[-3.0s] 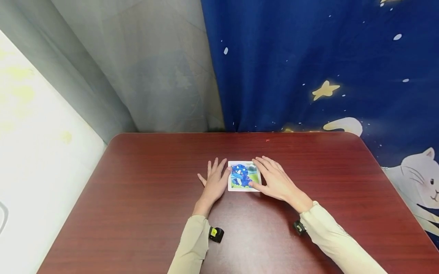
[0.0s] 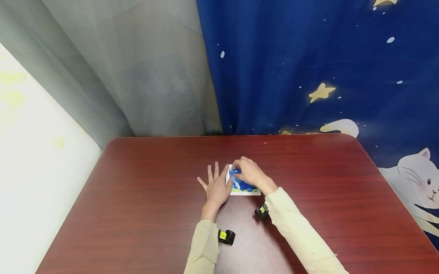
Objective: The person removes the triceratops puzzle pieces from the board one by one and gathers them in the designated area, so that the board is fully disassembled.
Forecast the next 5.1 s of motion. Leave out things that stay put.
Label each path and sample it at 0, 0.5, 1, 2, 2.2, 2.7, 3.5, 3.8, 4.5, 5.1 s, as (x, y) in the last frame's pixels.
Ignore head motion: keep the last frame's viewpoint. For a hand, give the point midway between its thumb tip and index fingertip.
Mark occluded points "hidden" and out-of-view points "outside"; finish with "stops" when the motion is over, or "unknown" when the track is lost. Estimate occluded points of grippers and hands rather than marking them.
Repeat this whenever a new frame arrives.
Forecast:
blue and white corner puzzle piece: (233, 171) (233, 171) (233, 171) (240, 166) (252, 163) (264, 168) (261, 170) stops
right hand: (230, 173) (230, 173) (230, 172) (239, 166) (250, 164) (263, 169) (260, 170) (259, 169) (264, 162) (263, 166)

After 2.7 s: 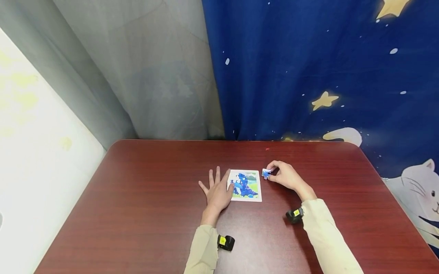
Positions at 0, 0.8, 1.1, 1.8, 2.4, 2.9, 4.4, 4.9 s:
right hand: (265, 175) (261, 175) (261, 175) (266, 167) (265, 172) (249, 173) (238, 181) (238, 181)

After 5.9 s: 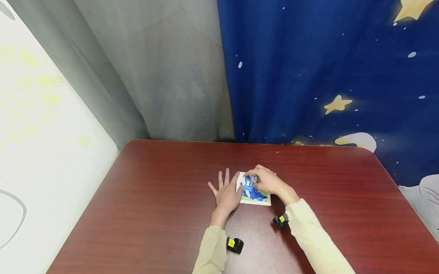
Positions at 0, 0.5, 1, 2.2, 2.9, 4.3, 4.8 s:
blue puzzle piece with white edge: (252, 178) (251, 177) (265, 170) (286, 177) stops
right hand: (246, 181) (245, 178) (265, 169) (284, 175) (287, 172) (256, 186) (259, 180)

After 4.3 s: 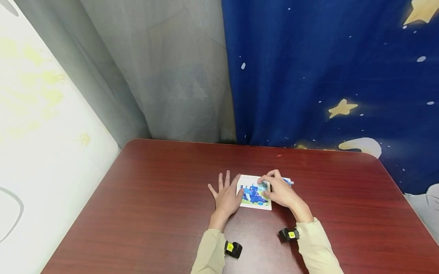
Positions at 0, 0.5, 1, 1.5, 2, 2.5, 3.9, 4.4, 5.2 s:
green and white corner puzzle piece: (263, 183) (263, 183) (263, 183) (281, 176) (296, 178) (301, 182) stops
right hand: (257, 189) (260, 183) (260, 183) (279, 176) (297, 179) (300, 182) (299, 184) (287, 175) (243, 193)

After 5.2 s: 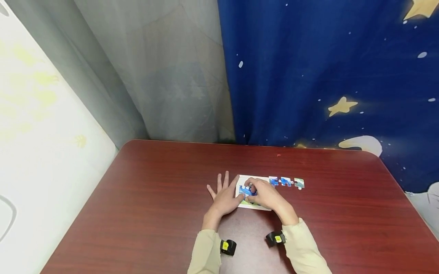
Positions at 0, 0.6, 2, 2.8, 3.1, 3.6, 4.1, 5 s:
light blue edge puzzle piece: (244, 190) (245, 190) (245, 190) (244, 190) (246, 189) (261, 182) (276, 181) (276, 193)
right hand: (242, 193) (242, 193) (241, 193) (243, 189) (245, 187) (263, 180) (280, 181) (278, 191)

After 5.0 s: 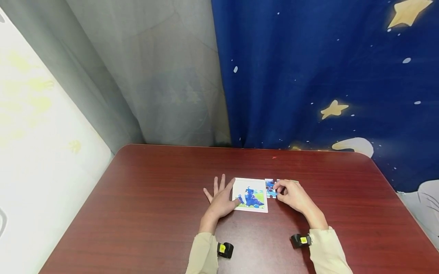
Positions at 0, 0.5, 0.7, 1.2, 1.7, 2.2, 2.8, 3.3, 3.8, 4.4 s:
right hand: (274, 193) (273, 193) (273, 193) (274, 190) (271, 185) (272, 182) (251, 194) stops

